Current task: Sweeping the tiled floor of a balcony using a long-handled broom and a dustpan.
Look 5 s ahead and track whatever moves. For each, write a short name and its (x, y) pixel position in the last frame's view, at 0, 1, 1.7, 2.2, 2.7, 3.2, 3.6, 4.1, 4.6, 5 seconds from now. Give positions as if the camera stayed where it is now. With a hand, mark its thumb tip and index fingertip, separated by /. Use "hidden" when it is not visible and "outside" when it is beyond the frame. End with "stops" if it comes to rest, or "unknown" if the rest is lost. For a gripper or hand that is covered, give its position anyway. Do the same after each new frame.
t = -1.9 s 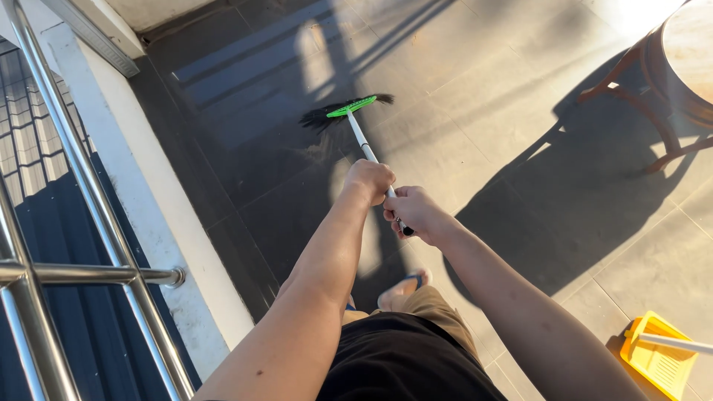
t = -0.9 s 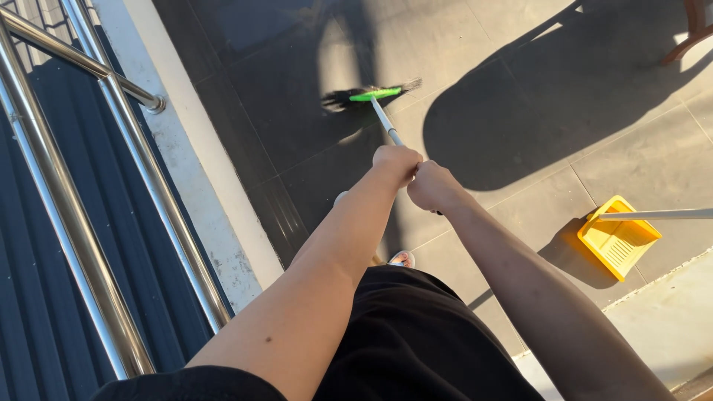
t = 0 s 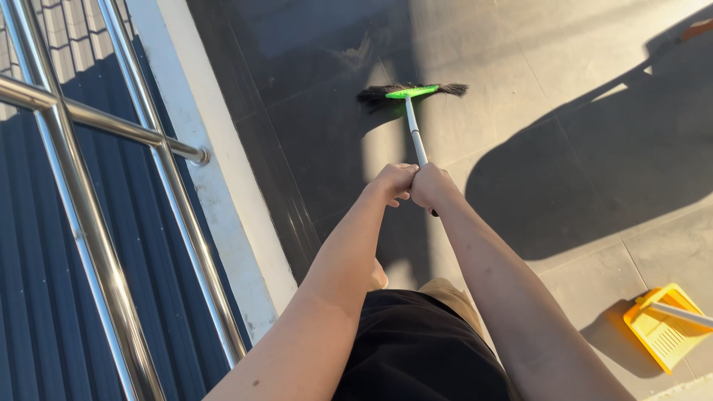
long-handled broom with green head and black bristles: (414, 129) outside (427, 41) (431, 76) outside outside outside outside outside outside
left hand: (417, 166)/(419, 171) outside/(432, 13) (454, 85)/(455, 82) (452, 134)/(448, 140) (441, 24)/(447, 35) outside outside outside outside outside
right hand: (417, 189)/(422, 183) outside (452, 102)/(448, 102) (451, 136)/(452, 136) (473, 14)/(474, 17) outside outside outside outside outside

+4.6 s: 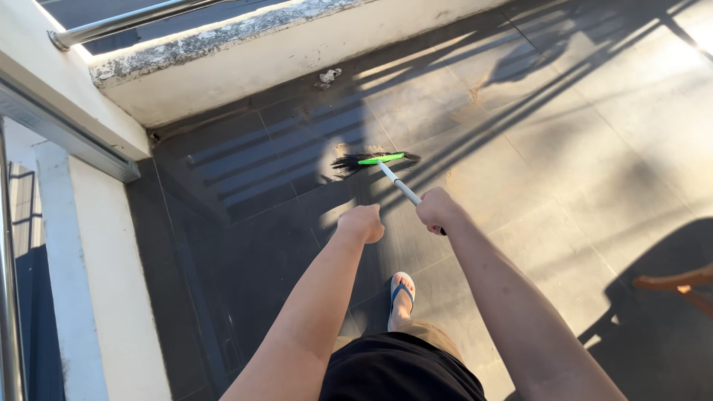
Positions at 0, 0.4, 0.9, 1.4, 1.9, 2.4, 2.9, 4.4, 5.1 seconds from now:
long-handled broom with green head and black bristles: (396, 179) (374, 259) outside outside outside outside outside (293, 173) (285, 199)
left hand: (373, 227)/(374, 212) (361, 312)/(370, 274) outside outside outside outside outside (261, 229)/(277, 219) (237, 253)/(258, 233)
right hand: (427, 214)/(421, 215) (412, 315)/(410, 318) outside outside outside outside outside (300, 222)/(306, 224) (305, 247)/(306, 248)

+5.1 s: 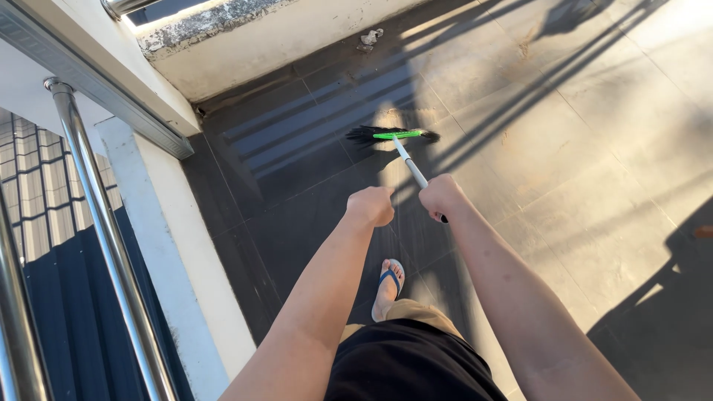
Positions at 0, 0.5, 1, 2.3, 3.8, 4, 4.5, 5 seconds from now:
long-handled broom with green head and black bristles: (407, 158) (403, 294) outside outside (441, 165) (421, 192) (304, 387) (303, 379)
left hand: (380, 211)/(391, 192) (369, 351)/(389, 305) outside outside (420, 249)/(404, 220) (431, 245)/(407, 198) (334, 300)/(327, 303) (310, 308)/(306, 317)
right hand: (432, 205)/(430, 205) (435, 356)/(425, 347) outside outside (465, 208)/(462, 198) (472, 218)/(465, 218) (336, 335)/(376, 328) (282, 294)/(316, 309)

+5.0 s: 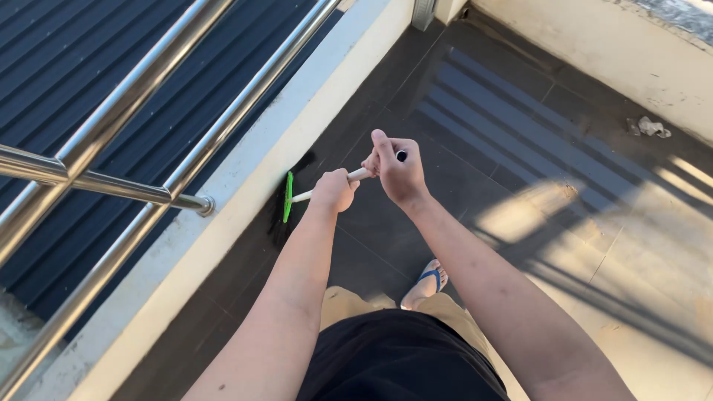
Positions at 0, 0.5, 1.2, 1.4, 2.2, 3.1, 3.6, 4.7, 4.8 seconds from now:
long-handled broom with green head and black bristles: (305, 196) (471, 159) (391, 98) (396, 89) (679, 94) (518, 231) (639, 166) outside outside
left hand: (357, 182)/(347, 183) (521, 147)/(508, 152) (419, 113)/(411, 117) (421, 109)/(414, 113) (639, 110)/(627, 114) (510, 209)/(504, 207) (595, 171)/(581, 171) (331, 397)/(324, 390) (317, 398)/(302, 391)
right hand: (374, 130)/(374, 168) (609, 63)/(612, 109) (459, 62)/(461, 83) (460, 48)/(465, 77) outside (609, 163)/(624, 184) outside outside outside

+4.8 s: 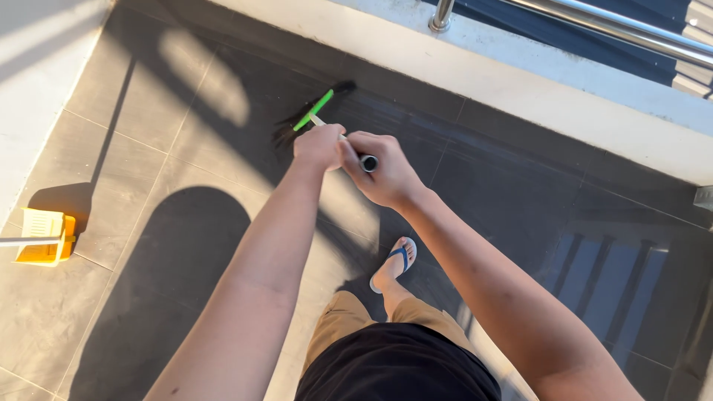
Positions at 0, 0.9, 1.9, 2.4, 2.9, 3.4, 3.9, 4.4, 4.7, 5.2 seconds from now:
long-handled broom with green head and black bristles: (319, 123) (357, 207) (350, 306) outside outside outside outside outside outside outside
left hand: (342, 149)/(342, 135) (379, 207)/(377, 205) (372, 289)/(360, 281) (415, 364)/(403, 359) outside outside outside outside outside outside
right hand: (342, 145)/(349, 161) (334, 162)/(345, 209) (350, 321)/(363, 347) outside outside outside outside outside outside outside

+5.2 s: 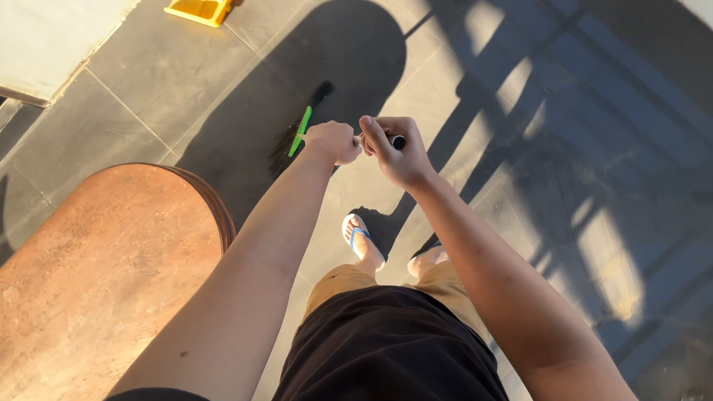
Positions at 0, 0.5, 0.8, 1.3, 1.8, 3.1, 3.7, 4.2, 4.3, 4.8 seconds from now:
long-handled broom with green head and black bristles: (356, 140) (487, 194) (618, 292) (588, 328) (365, 333) outside outside outside (579, 392) (418, 231)
left hand: (352, 145)/(343, 152) (478, 194)/(464, 189) (600, 285)/(580, 273) (564, 307)/(546, 292) (363, 309)/(356, 296) (543, 399)/(526, 386) outside (577, 376)/(556, 355) (550, 344)/(529, 324) (413, 219)/(404, 216)
right hand: (363, 117)/(384, 150) (538, 180)/(533, 222) (711, 308)/(687, 347) (695, 358)/(659, 386) (376, 369)/(387, 385) outside outside outside outside (433, 229)/(445, 257)

